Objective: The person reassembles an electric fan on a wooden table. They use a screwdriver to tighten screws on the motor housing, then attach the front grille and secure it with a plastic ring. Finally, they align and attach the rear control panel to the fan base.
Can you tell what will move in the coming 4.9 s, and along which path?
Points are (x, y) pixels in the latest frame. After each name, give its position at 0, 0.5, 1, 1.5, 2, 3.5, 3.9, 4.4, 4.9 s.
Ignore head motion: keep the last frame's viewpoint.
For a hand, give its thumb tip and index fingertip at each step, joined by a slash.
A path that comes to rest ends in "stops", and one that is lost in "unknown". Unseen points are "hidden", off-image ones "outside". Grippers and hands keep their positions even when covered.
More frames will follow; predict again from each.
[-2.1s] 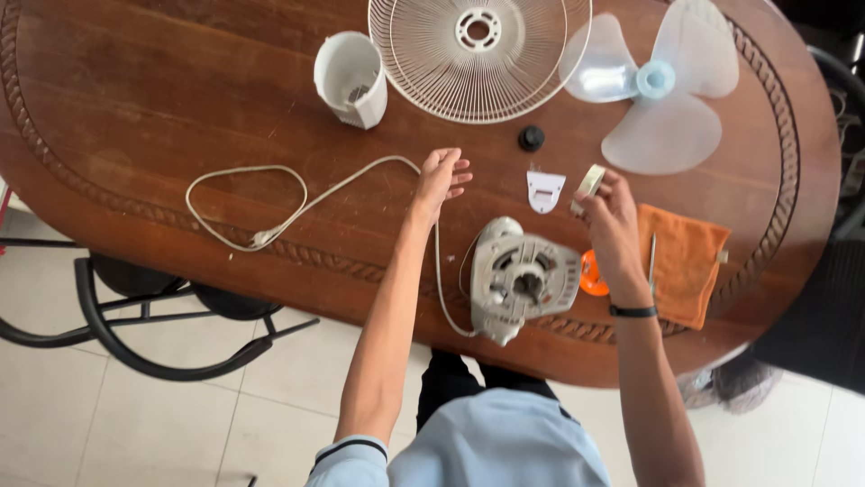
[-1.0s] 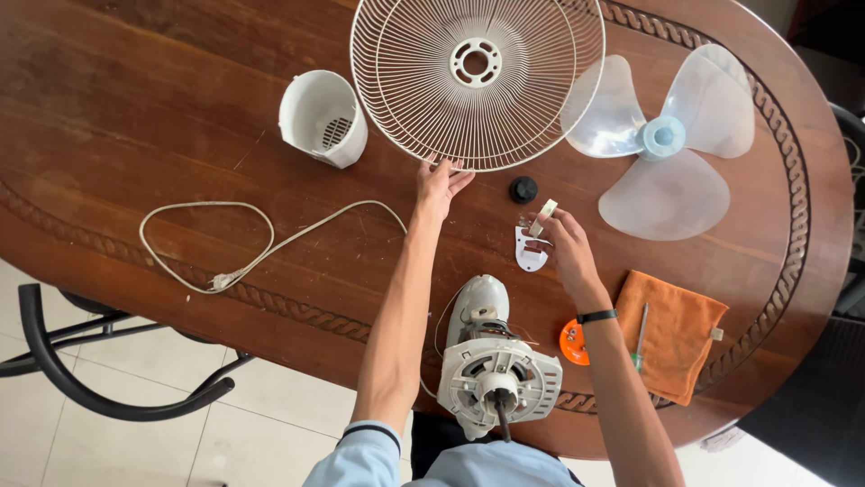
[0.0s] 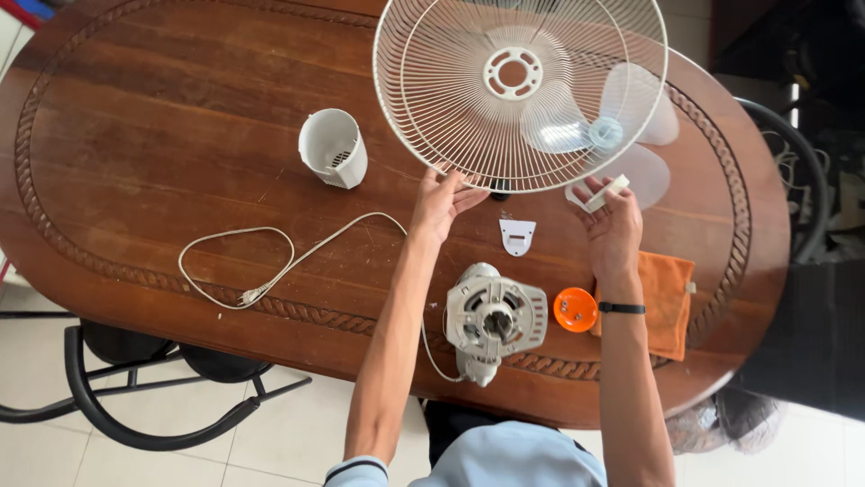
white wire fan grille: (514, 73) (494, 118) (525, 161) (535, 276) (508, 279) (497, 274) stops
white plastic locking ring: (605, 193) (609, 278) (624, 356) (597, 450) (571, 439) (623, 427) (551, 365) (504, 293) (491, 276)
left hand: (459, 170)/(453, 158) (433, 230)/(437, 224) (435, 331)/(422, 279) (442, 415)/(429, 368) (431, 412)/(418, 370) (379, 383)/(339, 367) (469, 322)/(478, 299) (496, 305)/(490, 282) (481, 282)/(476, 262)
right hand: (613, 194)/(607, 181) (629, 244)/(612, 254) (638, 323)/(623, 317) (604, 424)/(595, 412) (572, 412)/(571, 407) (597, 420)/(640, 408) (512, 376)/(557, 334) (489, 325)/(512, 276) (482, 306)/(498, 256)

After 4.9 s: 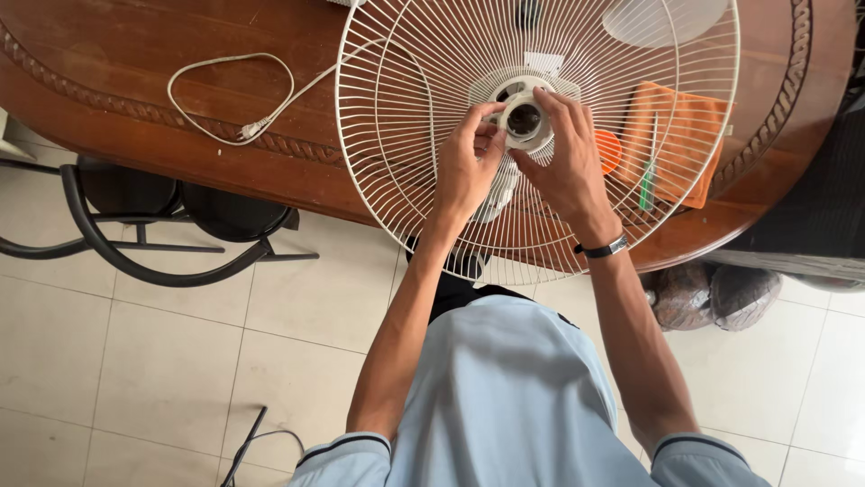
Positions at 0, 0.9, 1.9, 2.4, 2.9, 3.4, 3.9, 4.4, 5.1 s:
left hand: (510, 131)/(506, 106) (506, 134)/(505, 91) (528, 153)/(505, 110) (514, 141)/(512, 106) (507, 128)/(503, 118) (522, 144)/(514, 99) (524, 146)/(518, 100) (513, 136)/(515, 99) (513, 133)/(512, 97)
right hand: (510, 157)/(538, 88) (507, 157)/(535, 94) (518, 165)/(559, 91) (530, 159)/(566, 93) (511, 167)/(560, 91) (538, 160)/(552, 101) (519, 159)/(543, 95) (514, 163)/(541, 89) (509, 163)/(545, 105)

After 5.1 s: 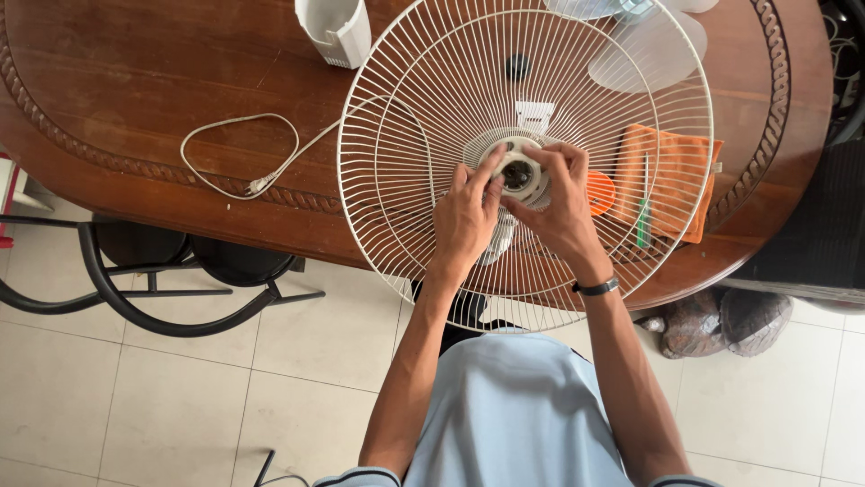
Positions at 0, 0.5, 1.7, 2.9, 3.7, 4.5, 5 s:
left hand: (503, 178)/(501, 145) (503, 166)/(502, 150) (476, 168)/(472, 148) (502, 173)/(498, 156) (507, 169)/(500, 151) (509, 165)/(497, 157) (507, 165)/(493, 158)
right hand: (502, 205)/(532, 153) (507, 204)/(533, 146) (504, 202)/(532, 143) (496, 189)/(540, 154) (493, 174)/(541, 158) (503, 204)/(531, 151) (503, 209)/(533, 156)

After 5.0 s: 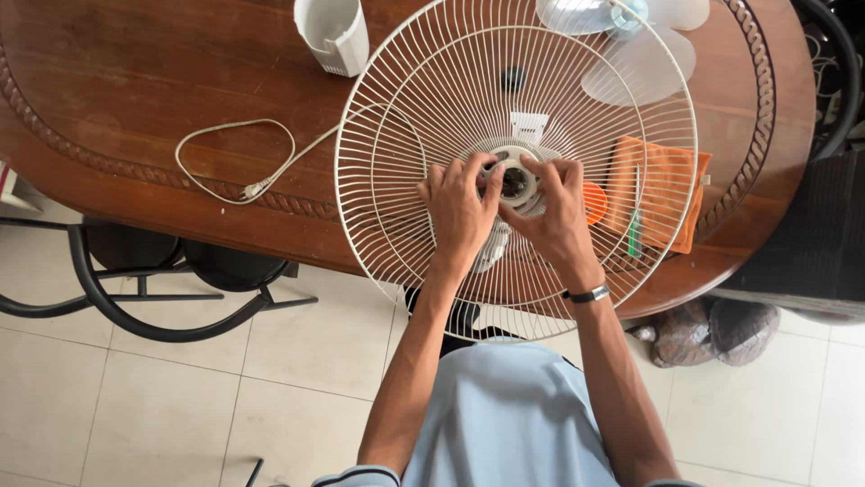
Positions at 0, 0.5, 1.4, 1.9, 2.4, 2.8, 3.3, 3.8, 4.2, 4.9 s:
left hand: (506, 169)/(492, 162) (503, 166)/(493, 162) (498, 163)/(494, 156) (497, 163)/(491, 161) (497, 165)/(487, 162) (497, 166)/(482, 172) (494, 159)/(479, 166) (461, 134)/(447, 106) (353, 119)/(342, 107) (348, 139)/(339, 120)
right hand: (501, 213)/(531, 161) (499, 209)/(527, 156) (487, 178)/(534, 156) (491, 200)/(534, 157) (495, 205)/(523, 156) (491, 201)/(529, 150) (485, 189)/(522, 157) (489, 211)/(515, 150) (489, 212)/(496, 162) (491, 210)/(512, 155)

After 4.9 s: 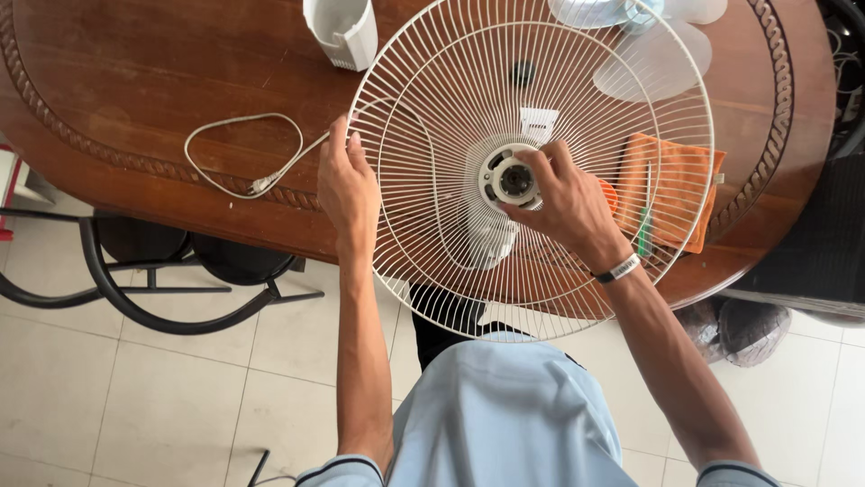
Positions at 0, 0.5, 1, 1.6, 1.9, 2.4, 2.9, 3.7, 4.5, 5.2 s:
left hand: (354, 135)/(345, 115) (352, 138)/(344, 118) (353, 139)/(347, 118) (352, 140)/(345, 117) (353, 139)/(344, 118) (354, 142)/(346, 118) (355, 141)/(345, 120) (352, 142)/(342, 122) (373, 152)/(349, 126) (536, 205)/(504, 153)
right hand: (498, 209)/(520, 153) (481, 188)/(536, 169) (494, 209)/(515, 169) (491, 211)/(527, 155) (496, 210)/(510, 165) (482, 190)/(529, 166) (497, 210)/(513, 165) (492, 212)/(523, 155) (486, 200)/(538, 172) (641, 241)/(653, 223)

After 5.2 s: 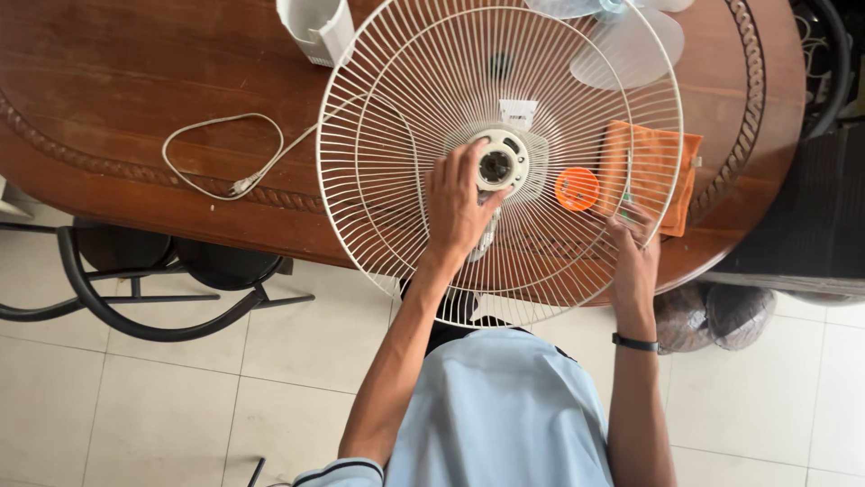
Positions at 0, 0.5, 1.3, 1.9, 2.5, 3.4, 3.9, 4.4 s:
left hand: (513, 193)/(479, 142) (507, 187)/(472, 140) (375, 159)/(320, 129) (319, 155)/(316, 126) (321, 163)/(319, 135) (312, 166)/(313, 138) stops
right hand: (616, 223)/(627, 206) (628, 224)/(618, 211) (478, 194)/(501, 133) (474, 190)/(490, 145) (462, 185)/(509, 154) (461, 163)/(503, 160) (464, 195)/(503, 147) (462, 193)/(485, 158)

